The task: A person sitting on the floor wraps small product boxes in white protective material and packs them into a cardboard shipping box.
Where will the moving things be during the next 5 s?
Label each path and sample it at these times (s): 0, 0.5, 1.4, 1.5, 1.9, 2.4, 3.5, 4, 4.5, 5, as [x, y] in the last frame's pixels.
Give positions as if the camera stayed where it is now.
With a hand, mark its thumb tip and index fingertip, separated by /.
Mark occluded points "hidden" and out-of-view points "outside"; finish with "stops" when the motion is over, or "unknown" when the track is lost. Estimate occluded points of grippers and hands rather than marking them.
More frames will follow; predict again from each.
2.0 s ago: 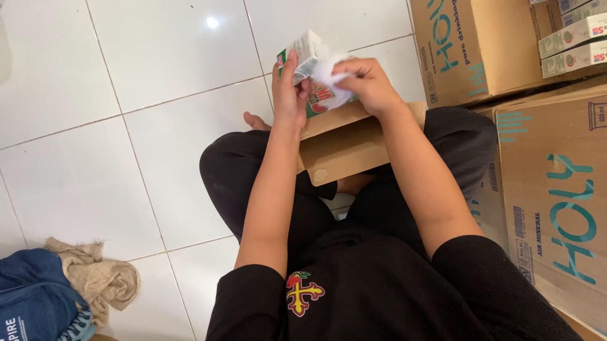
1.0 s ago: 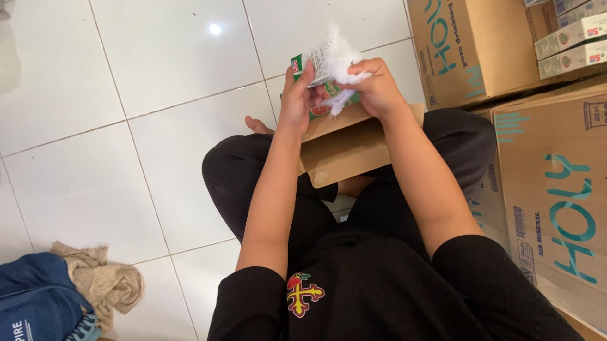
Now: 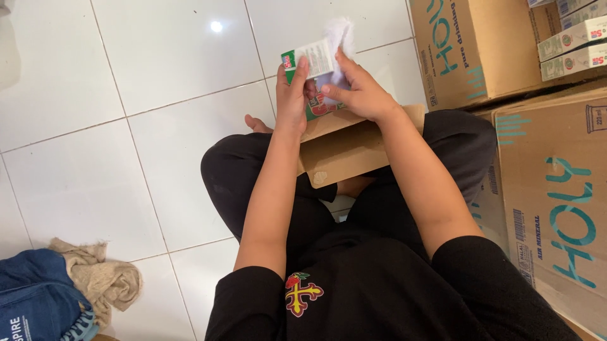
small green and white coconut milk carton: [307, 62] [308, 64] [318, 56] [314, 59] [301, 64] [297, 72] [310, 80] [314, 77] [311, 75] [300, 77]
fluffy white cloth: [340, 49] [339, 47] [347, 41] [344, 39] [332, 57] [313, 72] [323, 51] [330, 48] [329, 51] [315, 66]
left hand: [305, 59]/[300, 67] [304, 60]/[306, 66] [320, 70]/[308, 48] [307, 64]/[304, 44] [296, 58]/[293, 54] [286, 59]/[305, 59] [305, 62]/[318, 70] [309, 61]/[320, 62] [304, 60]/[306, 49] [282, 62]/[305, 58]
right hand: [322, 85]/[316, 52] [321, 92]/[318, 52] [329, 80]/[326, 48] [330, 79]/[323, 55] [333, 76]/[322, 67] [321, 92]/[336, 107] [319, 93]/[307, 81] [318, 89]/[305, 64] [316, 109]/[306, 83] [321, 113]/[310, 90]

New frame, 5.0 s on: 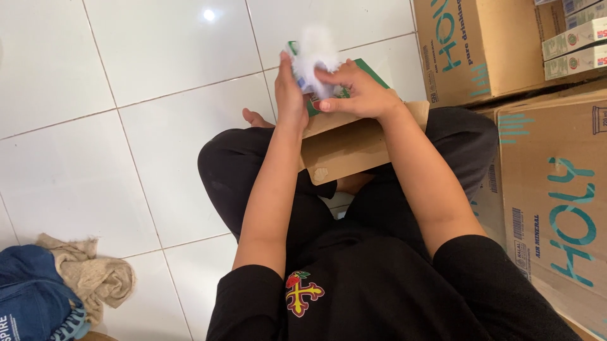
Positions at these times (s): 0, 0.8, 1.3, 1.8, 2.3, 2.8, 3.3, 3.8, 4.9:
small green and white coconut milk carton: [301, 70] [297, 72] [306, 72] [321, 68] [290, 60] [313, 68] [291, 61] [292, 62] [309, 67]
fluffy white cloth: [317, 59] [313, 69] [317, 44] [338, 32] [310, 66] [330, 35] [319, 54] [321, 44] [337, 39]
left hand: [282, 54]/[305, 50] [284, 55]/[302, 54] [286, 52]/[306, 49] [305, 49]/[326, 54] [274, 47]/[302, 46] [299, 49]/[314, 54] [269, 53]/[294, 45] [266, 53]/[300, 49] [298, 51]/[319, 54]
right hand: [322, 108]/[310, 84] [323, 90]/[327, 105] [319, 88]/[305, 69] [331, 69]/[326, 40] [318, 106]/[326, 106] [314, 87]/[314, 55] [318, 98]/[314, 91] [311, 103]/[308, 61] [320, 98]/[331, 51]

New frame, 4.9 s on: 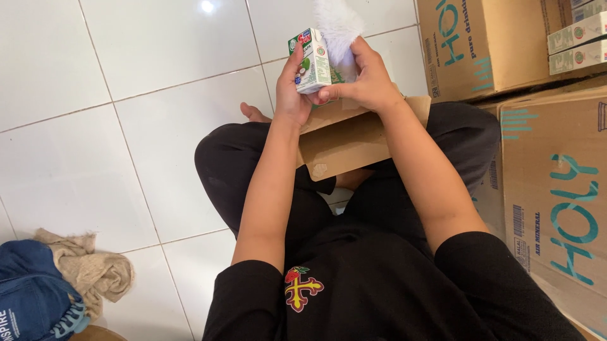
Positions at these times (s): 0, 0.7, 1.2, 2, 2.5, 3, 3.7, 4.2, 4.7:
small green and white coconut milk carton: [310, 62] [312, 63] [311, 62] [308, 59] [311, 62] [336, 78] [332, 78] [322, 74] [332, 82]
fluffy white cloth: [339, 33] [335, 34] [331, 33] [328, 33] [343, 36] [348, 38] [346, 39] [348, 38] [354, 41]
left hand: [299, 45]/[320, 48] [304, 48]/[322, 54] [305, 44]/[326, 54] [302, 45]/[316, 53] [301, 50]/[322, 52] [335, 68]/[334, 57] [328, 61]/[321, 71] [317, 56]/[309, 71] [331, 62]/[320, 77]
right hand: [321, 93]/[332, 46] [324, 96]/[328, 46] [324, 91]/[322, 62] [326, 85]/[316, 65] [357, 56]/[354, 63] [370, 44]/[361, 53] [345, 53]/[350, 72] [341, 73]/[325, 56] [343, 49]/[333, 63]

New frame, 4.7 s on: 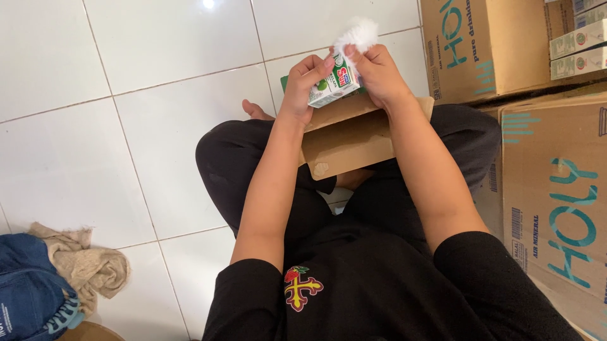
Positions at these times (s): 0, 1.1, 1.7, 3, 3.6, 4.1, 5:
small green and white coconut milk carton: [333, 81] [322, 64] [332, 73] [337, 53] [306, 41] [316, 45] [327, 42]
fluffy white cloth: [357, 40] [364, 38] [360, 34] [359, 20] [339, 33] [347, 24] [351, 21]
left hand: [333, 61]/[322, 76] [312, 47]/[308, 66] [329, 54]/[320, 69] [326, 55]/[336, 64] [314, 48]/[304, 50] [301, 44]/[314, 50] [323, 52]/[330, 72]
right hand: [346, 48]/[335, 62] [361, 51]/[353, 24] [352, 42]/[332, 44] [355, 39]/[352, 38] [328, 70]/[328, 56] [330, 63]/[335, 47] [325, 62]/[332, 71]

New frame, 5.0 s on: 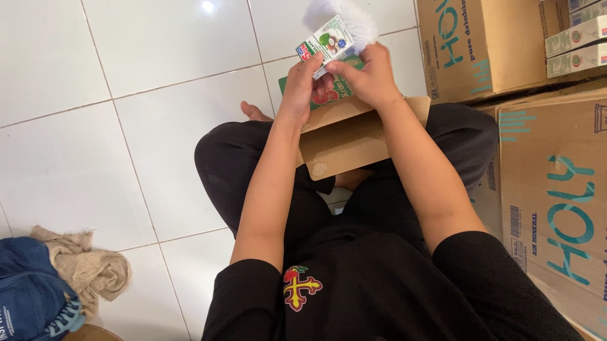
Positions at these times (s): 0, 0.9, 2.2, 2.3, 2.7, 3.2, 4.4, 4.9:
small green and white coconut milk carton: [325, 44] [325, 44] [305, 36] [304, 34] [323, 56] [372, 80] [331, 97] [333, 84]
fluffy white cloth: [349, 22] [357, 28] [341, 46] [351, 33] [402, 48] [398, 86] [373, 119] [364, 113]
open cardboard box with green printed side: [349, 124] [349, 124] [349, 124] [349, 124] [352, 117] [339, 120] [352, 99] [345, 99]
left hand: [321, 53]/[329, 73] [321, 53]/[333, 62] [318, 51]/[311, 55] [316, 52]/[310, 46] [331, 75]/[313, 61] [329, 118]/[316, 69] [326, 76]/[316, 69] [322, 76]/[316, 77]
right hand: [323, 63]/[331, 72] [332, 59]/[344, 59] [350, 38]/[363, 57] [374, 22]/[369, 21] [386, 55]/[412, 12] [376, 88]/[386, 66] [326, 100]/[333, 92] [336, 70]/[335, 68]

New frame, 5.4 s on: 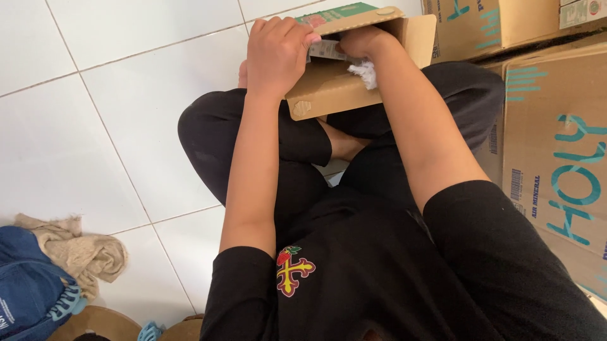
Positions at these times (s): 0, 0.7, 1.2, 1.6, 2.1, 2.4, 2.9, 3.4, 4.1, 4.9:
small green and white coconut milk carton: [327, 49] [326, 56] [325, 44] [316, 62] [321, 57] [321, 63] [332, 58] [325, 55] hidden hidden
fluffy white cloth: [364, 73] [362, 74] [362, 73] [346, 76] [340, 84] [346, 85] [358, 79] [351, 81] [340, 85] [332, 86]
open cardboard box with green printed side: [345, 60] [345, 58] [346, 57] [344, 62] [347, 70] [347, 70] [347, 71] stops
left hand: [315, 30]/[310, 34] [316, 29]/[311, 32] [315, 24]/[312, 29] [315, 29]/[310, 39] [312, 35]/[319, 41] [313, 36]/[320, 42] [322, 36]/[318, 44] [319, 42]/[320, 48] [321, 44]/[320, 47] [323, 46]/[326, 43]
right hand: [341, 46]/[345, 51] [312, 47]/[319, 26] [332, 27]/[336, 41] [332, 63]/[336, 63] [330, 62]/[332, 59] [326, 74]/[342, 71] [330, 60]/[350, 53] [316, 65]/[328, 58] [326, 62]/[331, 63] [323, 67]/[324, 69]

